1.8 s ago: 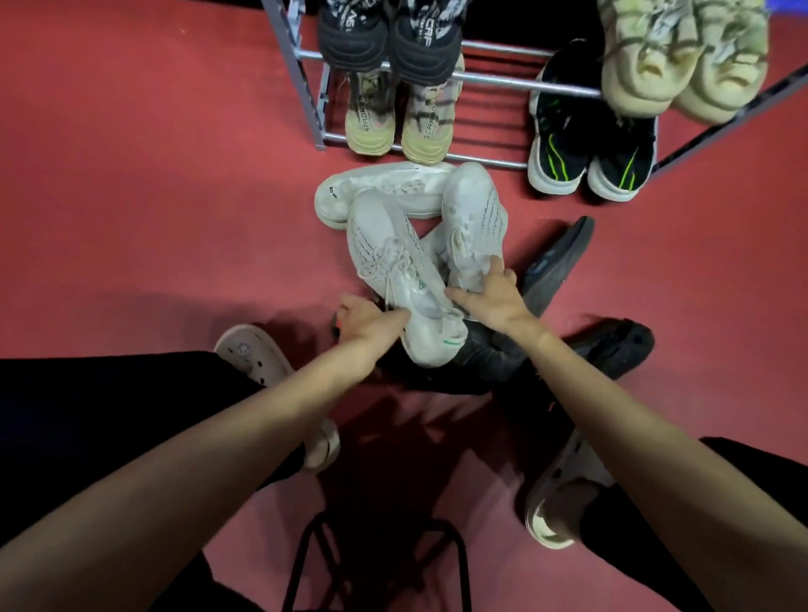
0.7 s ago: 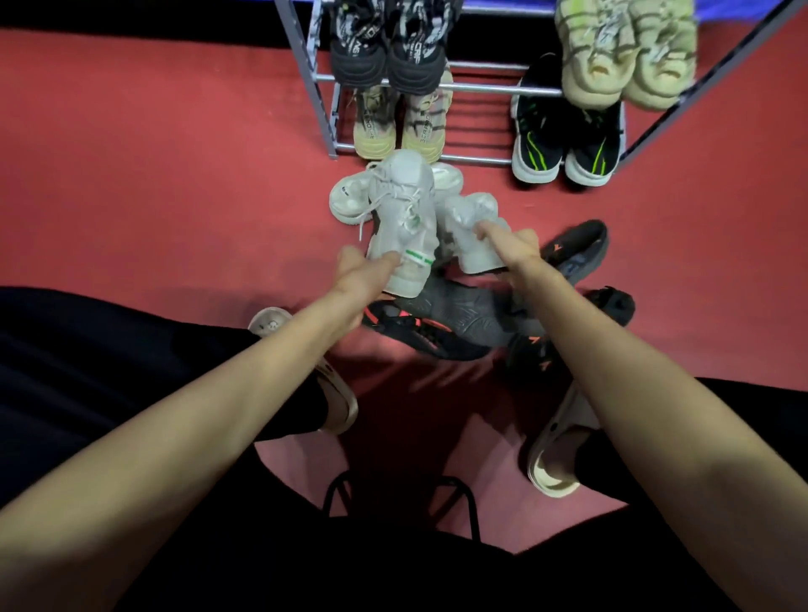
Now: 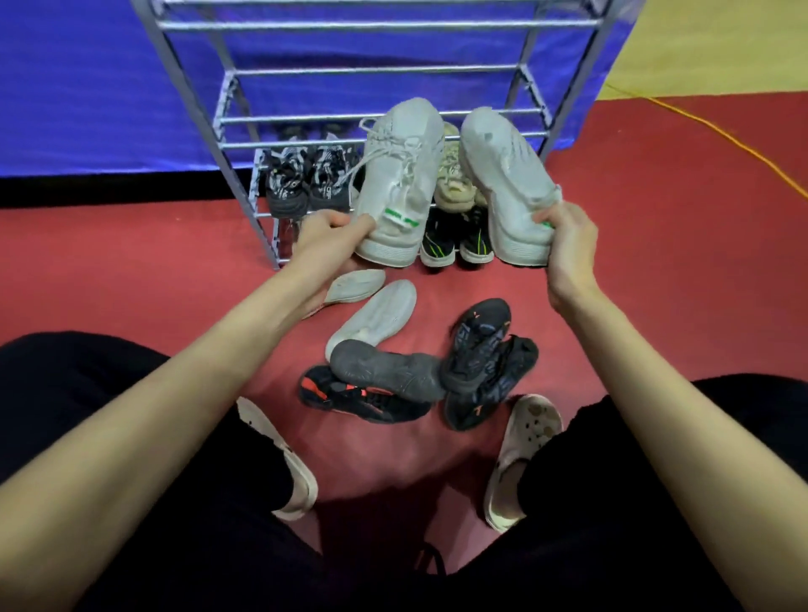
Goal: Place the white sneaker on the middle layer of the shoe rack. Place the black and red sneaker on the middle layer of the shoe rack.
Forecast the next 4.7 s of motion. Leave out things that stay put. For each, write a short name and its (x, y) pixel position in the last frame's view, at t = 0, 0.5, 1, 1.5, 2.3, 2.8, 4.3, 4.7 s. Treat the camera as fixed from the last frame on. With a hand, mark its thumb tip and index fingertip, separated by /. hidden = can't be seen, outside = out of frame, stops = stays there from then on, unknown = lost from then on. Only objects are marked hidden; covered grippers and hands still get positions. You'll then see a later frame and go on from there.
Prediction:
white sneaker with green heel stripe: (400, 180) (446, 112) (453, 91) (455, 88) stops
white sneaker with green heel stripe: (511, 187) (517, 110) (514, 85) stops
black and red sneaker: (388, 370) (388, 370) (388, 370) (388, 370) (388, 370) (397, 362) (349, 329) (327, 323)
left hand: (376, 223)/(366, 240) (436, 136)/(432, 152) (449, 114)/(439, 130) (451, 110)/(449, 121) (445, 135)/(450, 134) (369, 371)/(372, 333) (310, 312)/(317, 322) (295, 326)/(292, 321)
right hand: (536, 213)/(536, 212) (533, 128)/(527, 127) (533, 96)/(526, 98) (500, 124)/(526, 93) (510, 173)/(520, 152) (424, 368)/(423, 343) (407, 302)/(400, 304) (410, 317)/(421, 313)

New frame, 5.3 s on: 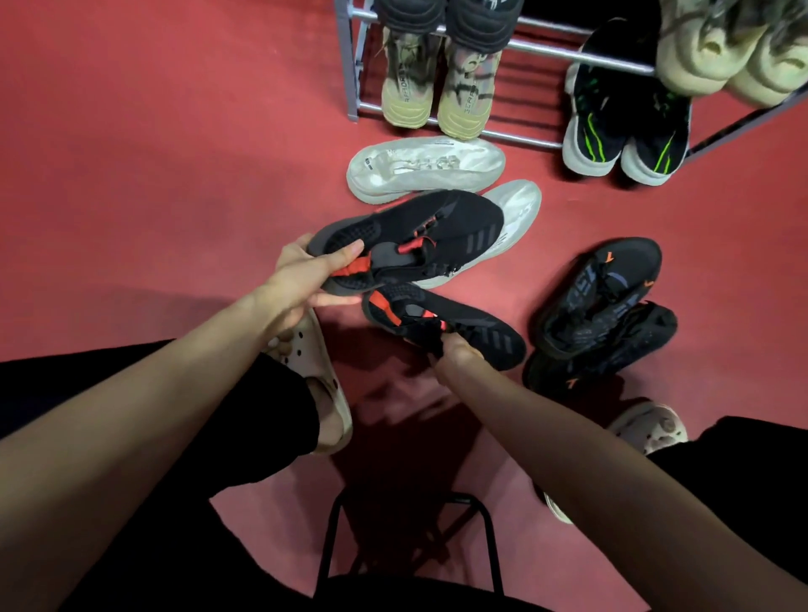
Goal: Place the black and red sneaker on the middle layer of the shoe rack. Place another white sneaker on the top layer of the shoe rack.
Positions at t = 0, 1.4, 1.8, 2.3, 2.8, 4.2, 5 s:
black and red sneaker: (407, 240) outside outside outside outside outside outside
black and red sneaker: (443, 324) outside outside outside outside outside outside
plain white sneaker: (505, 217) (505, 217) (505, 217) (505, 217) (505, 217) (505, 217) (477, 230)
left hand: (362, 247)/(350, 240) (476, 71)/(501, 46) outside outside outside outside/(449, 13) (386, 190)/(356, 170)
right hand: (445, 340)/(442, 340) outside outside outside outside outside (448, 269)/(466, 266)

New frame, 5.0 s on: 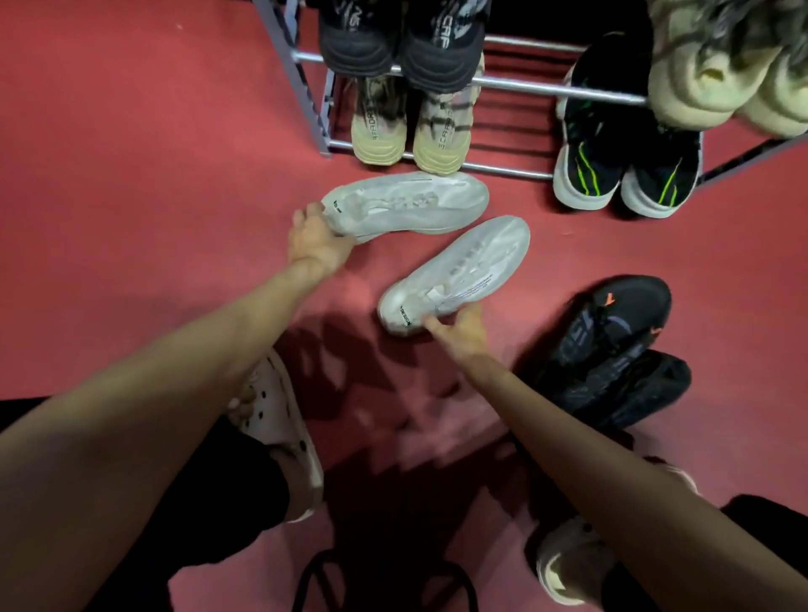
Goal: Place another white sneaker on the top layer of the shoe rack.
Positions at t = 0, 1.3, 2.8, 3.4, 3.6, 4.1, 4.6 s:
plain white sneaker: (405, 206) (445, 277) hidden hidden hidden hidden hidden
plain white sneaker: (456, 274) (531, 290) hidden hidden hidden hidden hidden
left hand: (352, 237)/(322, 214) (435, 277)/(410, 306) unknown
right hand: (421, 320)/(445, 313) (549, 299)/(560, 314) unknown

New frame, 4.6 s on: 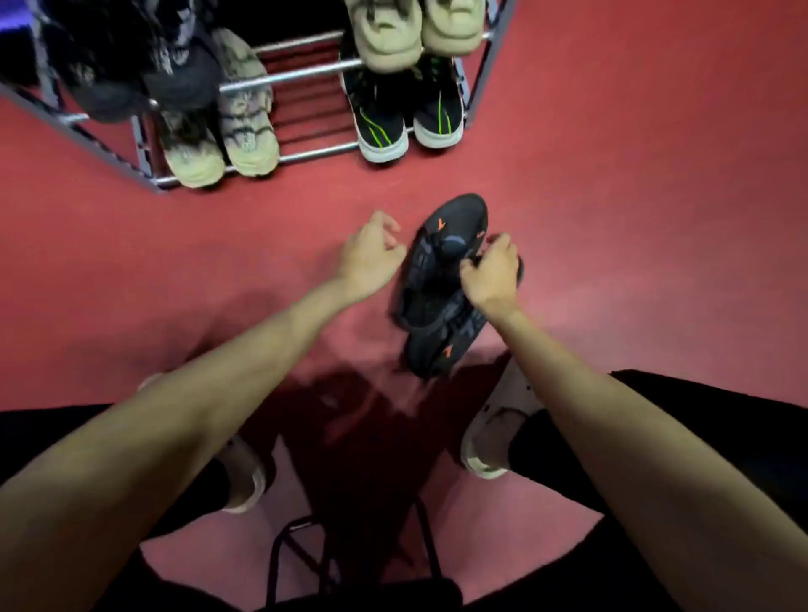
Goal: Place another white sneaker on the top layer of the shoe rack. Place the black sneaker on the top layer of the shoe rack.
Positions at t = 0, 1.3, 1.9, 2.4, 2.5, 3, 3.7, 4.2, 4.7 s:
black sneaker with orange marks: (441, 260) (416, 261) (284, 251) hidden hidden hidden hidden hidden hidden
black sneaker with orange marks: (457, 331) (450, 316) (406, 303) hidden hidden hidden hidden hidden hidden
left hand: (397, 247)/(395, 233) (408, 281)/(396, 288) (246, 278)/(262, 274) unknown
right hand: (470, 261)/(492, 246) (476, 270)/(504, 244) (428, 234)/(476, 228) outside unknown

